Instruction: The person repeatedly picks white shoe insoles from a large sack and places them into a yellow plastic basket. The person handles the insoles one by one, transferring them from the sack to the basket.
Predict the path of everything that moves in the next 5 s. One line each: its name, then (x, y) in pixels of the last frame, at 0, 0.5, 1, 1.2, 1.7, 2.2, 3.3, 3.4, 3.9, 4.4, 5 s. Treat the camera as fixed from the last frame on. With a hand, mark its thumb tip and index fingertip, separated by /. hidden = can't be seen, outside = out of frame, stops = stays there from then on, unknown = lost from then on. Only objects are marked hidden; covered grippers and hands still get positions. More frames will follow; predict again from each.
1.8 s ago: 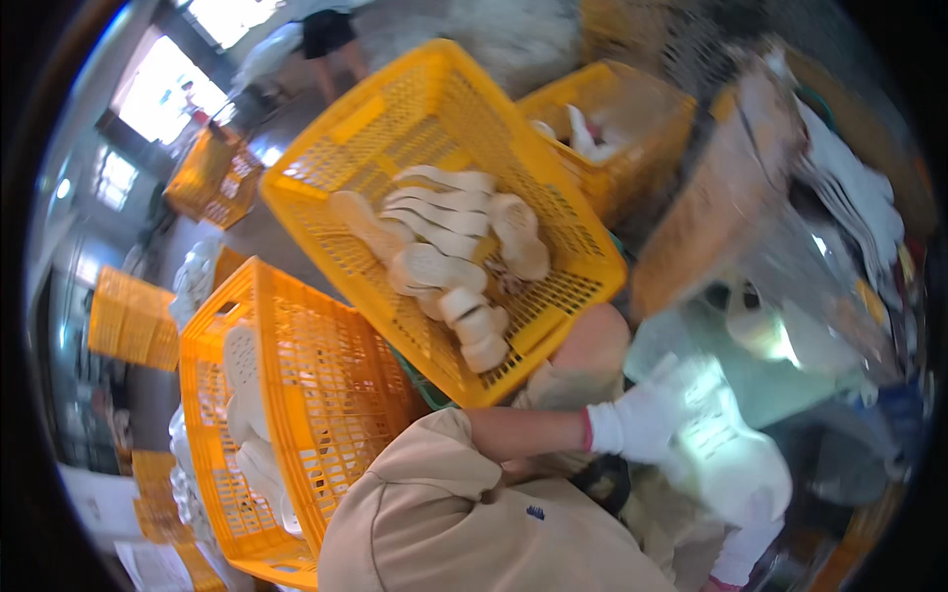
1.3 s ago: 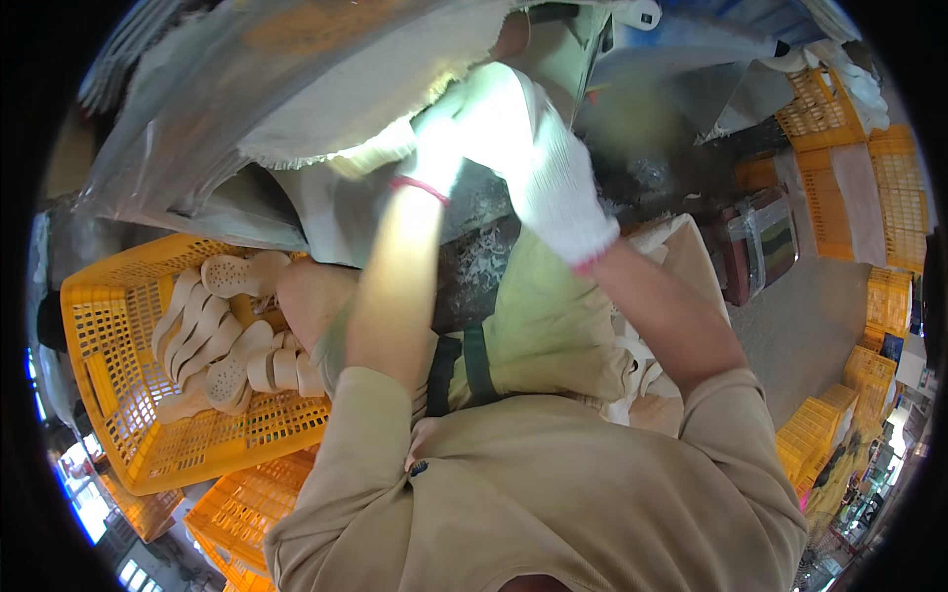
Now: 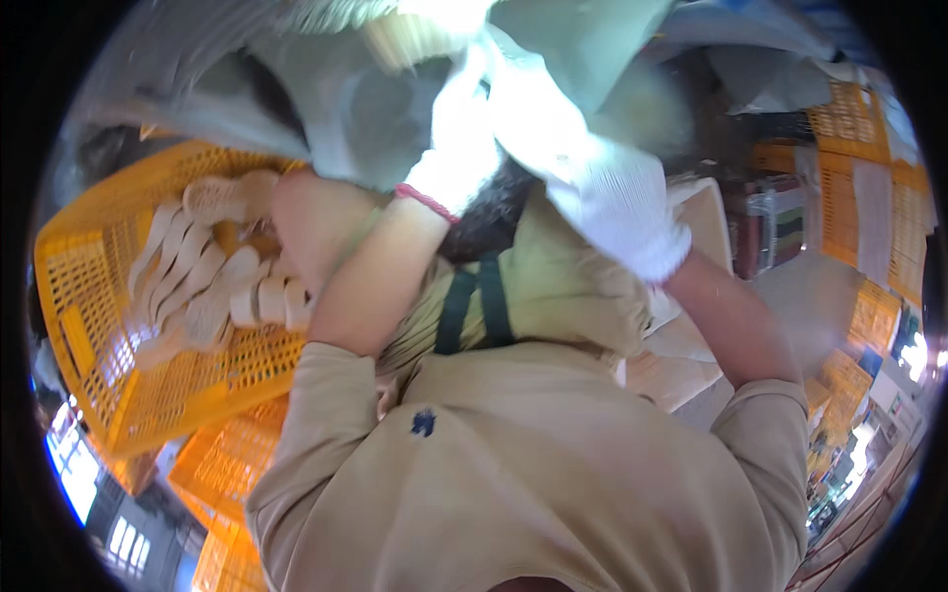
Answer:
white shoe sole: (530, 107) (494, 102) (460, 132) (489, 172) (439, 101) (484, 191) (582, 149) (605, 140) (491, 185) hidden hidden
white shoe sole: (246, 303) (246, 303) (246, 303) (246, 303) (246, 303) (246, 303) (246, 303) (246, 303) (246, 303) (229, 286) (197, 374)
left hand: (471, 57)/(524, 55) (434, 64)/(450, 62) (423, 39)/(455, 34) (450, 69)/(484, 66) (393, 57)/(433, 53) (395, 73)/(455, 64) (449, 94)/(468, 91) (457, 98)/(475, 99) (429, 118)/(445, 104) (244, 298)/(231, 310) (181, 416)/(159, 403)
right hand: (557, 172)/(541, 142) (459, 131)/(447, 104) (442, 130)/(434, 106) (471, 213)/(480, 186) (416, 133)/(429, 109) (435, 139)/(436, 106) (609, 223)/(600, 187) (621, 229)/(613, 204) (520, 267)/(524, 233) (667, 248)/(676, 222) (275, 325)/(264, 254)

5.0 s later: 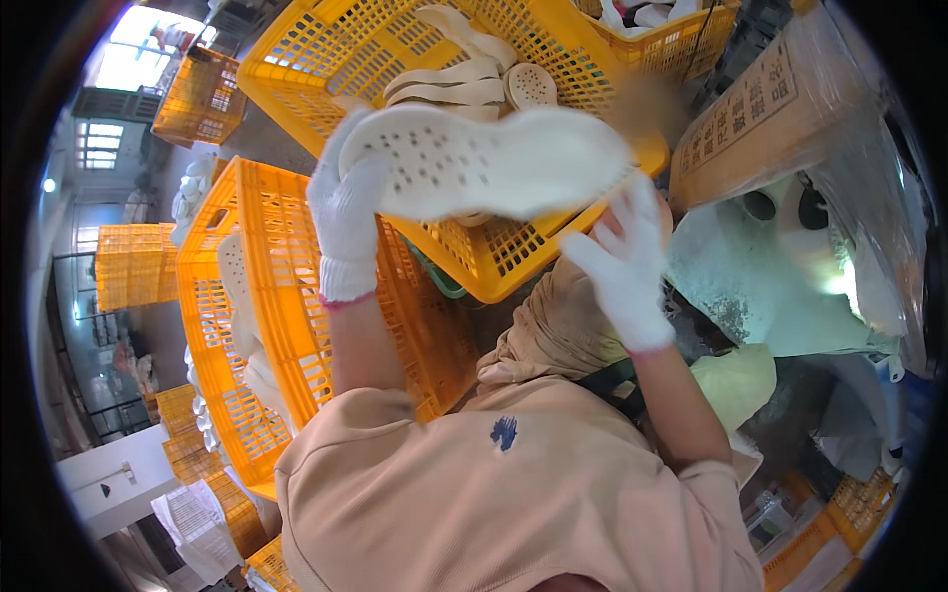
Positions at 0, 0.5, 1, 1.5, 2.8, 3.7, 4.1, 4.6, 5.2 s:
white shoe sole: (481, 163) (781, 390) (763, 295) (812, 290) (747, 312) (754, 274) (749, 279) (756, 305) hidden
white shoe sole: (464, 69) (464, 69) (464, 69) (464, 69) (464, 69) (464, 69) (464, 69) (464, 69) (446, 76)
left hand: (401, 151)/(387, 114) (782, 340)/(787, 330) (759, 279)/(762, 254) (801, 273)/(793, 250) (750, 255)/(761, 270) (747, 225)/(759, 246) (748, 227)/(776, 254) (765, 242)/(772, 273) (408, 94)/(414, 98)
right hand: (577, 235)/(608, 191) (763, 440)/(788, 437) (815, 293)/(813, 295) (822, 313)/(838, 324) (750, 285)/(758, 277) (748, 286)/(764, 284) (751, 271)/(765, 263) (745, 312)/(756, 302) (725, 485)/(731, 484)

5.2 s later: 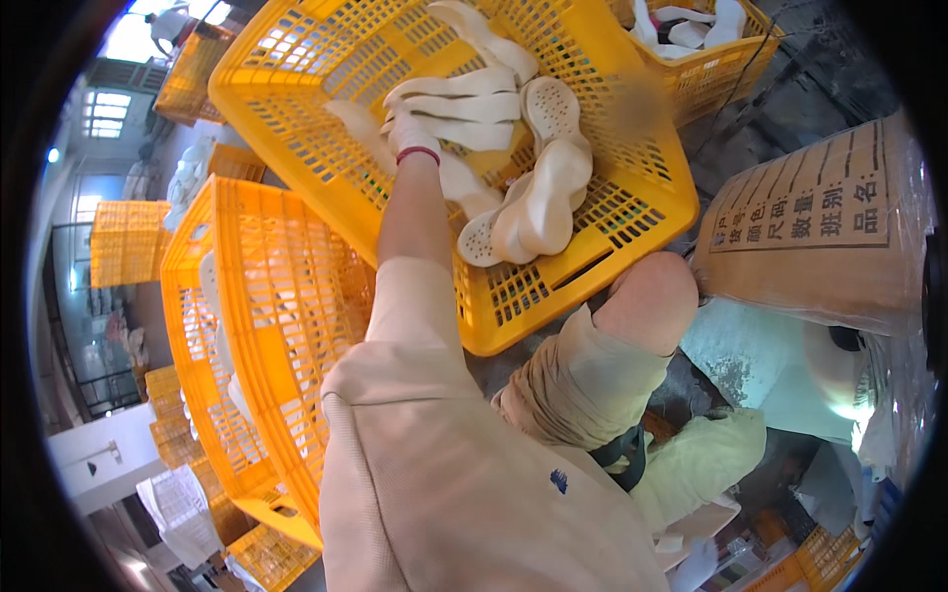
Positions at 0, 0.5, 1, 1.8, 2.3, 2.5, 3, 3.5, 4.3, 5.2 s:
white shoe sole: (459, 132) (497, 190) (580, 396) (763, 455) (753, 398) (800, 414) (762, 396) (742, 387) (735, 382) (750, 356)
white shoe sole: (459, 107) (547, 178) (619, 313) (608, 170) stops
white shoe sole: (452, 84) (583, 164) (446, 122) stops
left hand: (407, 103)/(415, 107) (514, 249)/(511, 249) (587, 266)/(599, 224) (786, 398)/(792, 398) (768, 383)/(772, 364) (810, 391)/(809, 380) (754, 379)/(769, 351) (778, 337)/(787, 365) (778, 315)/(785, 340) (755, 359)/(769, 325)
right hand: (694, 535)/(701, 533) (673, 421)/(736, 367) (663, 442)/(687, 405) (726, 519)/(752, 512) (808, 393)/(816, 382) (797, 461)/(827, 455) (813, 395)/(810, 398) (731, 432)/(747, 405) (747, 399)/(756, 387) (693, 419)/(721, 412)

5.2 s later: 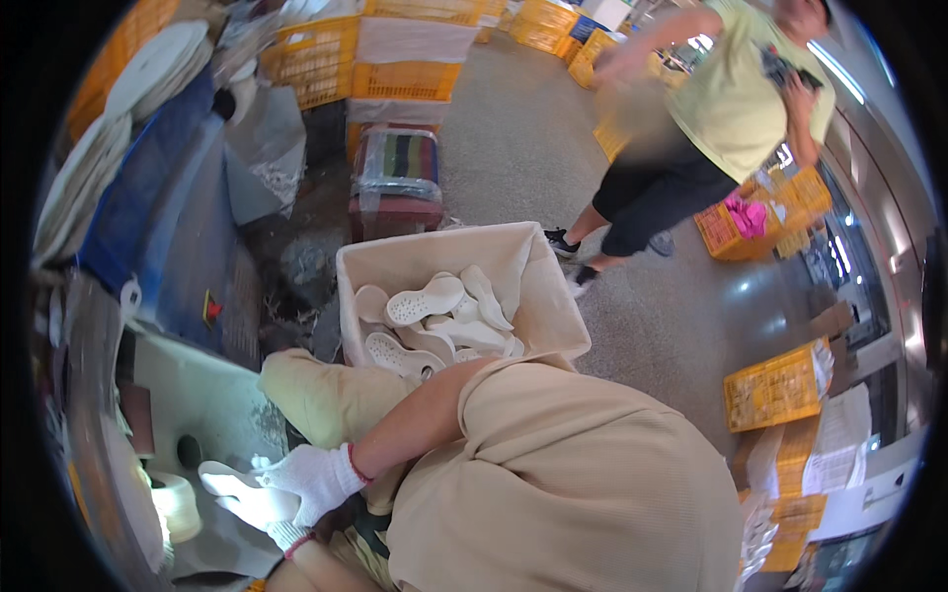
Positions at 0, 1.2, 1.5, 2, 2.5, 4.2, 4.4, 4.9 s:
white shoe sole: (244, 491) (260, 486) (256, 489) (234, 485) (234, 494) (267, 487) (269, 473) hidden
left hand: (242, 463)/(220, 465) (265, 444)/(230, 448) (237, 503)/(234, 470) (210, 488)/(213, 469) (218, 512)/(210, 471) (222, 496)/(230, 457) (234, 496)/(232, 455) outside
right hand: (307, 531)/(284, 495) (308, 508)/(298, 489) (307, 512)/(275, 487) (254, 531)/(225, 497) (247, 527)/(225, 499) (309, 511)/(297, 500) (336, 488)/(329, 475) (442, 293)/(435, 277)

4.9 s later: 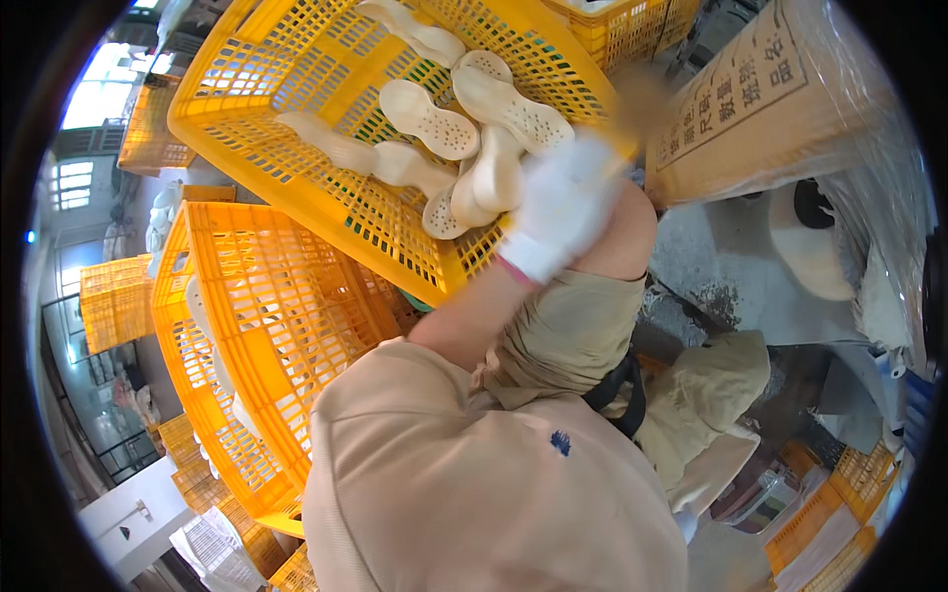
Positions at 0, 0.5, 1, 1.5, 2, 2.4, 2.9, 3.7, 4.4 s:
white shoe sole: (511, 110) (454, 101) (768, 399) (779, 259) (809, 298) (752, 330) (725, 292) (717, 294) (728, 258)
left hand: (608, 181)/(607, 166) (406, 74)/(400, 68) (752, 330)/(752, 284) (781, 254)/(778, 236) (811, 257)/(808, 255) (786, 292)/(777, 283) (743, 214)/(764, 248) (743, 182)/(762, 203) (739, 210)/(748, 232)
right hand: (681, 498)/(692, 497) (724, 414)/(742, 400) (780, 445)/(800, 427) (820, 309)/(827, 300) (829, 345)/(842, 356) (834, 291)/(823, 287) (731, 320)/(764, 299) (739, 291)/(770, 254) (725, 274)/(753, 272)

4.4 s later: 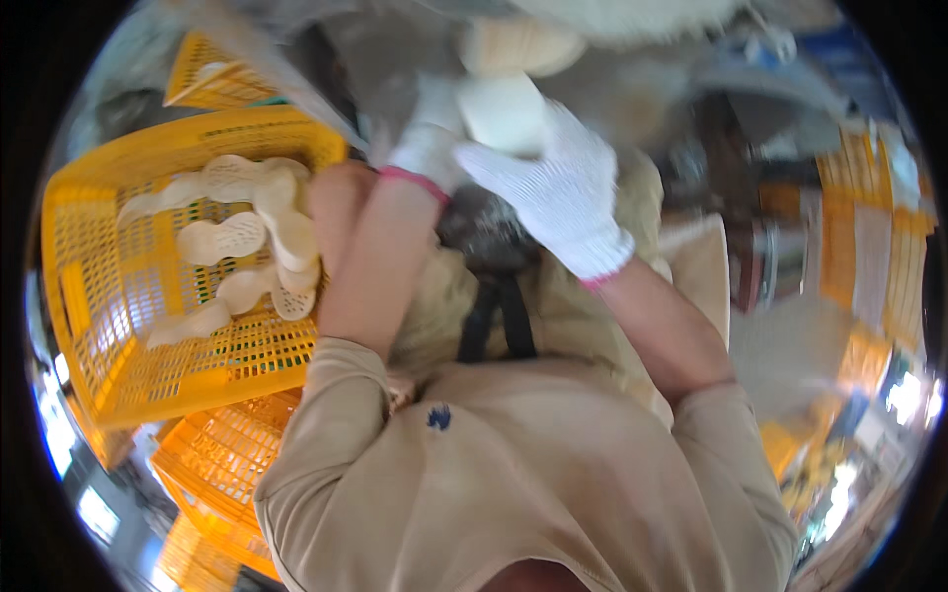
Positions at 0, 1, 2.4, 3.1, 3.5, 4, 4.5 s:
white shoe sole: (501, 115) (511, 94) hidden hidden hidden hidden hidden
white shoe sole: (287, 221) (287, 221) (209, 255) (518, 273) (646, 172) (536, 130) (551, 58)
left hand: (461, 71)/(499, 76) (453, 77)/(495, 73) (231, 272)/(224, 278) (161, 238)/(154, 252) (622, 116)/(615, 99) (536, 127)/(526, 95) (544, 56)/(523, 49)
right hand: (463, 149)/(505, 112) (491, 172)/(513, 153) (615, 232)/(614, 200) (614, 241)/(602, 184) (672, 259)/(707, 218) (605, 45)/(599, 53) (616, 62)/(642, 58)

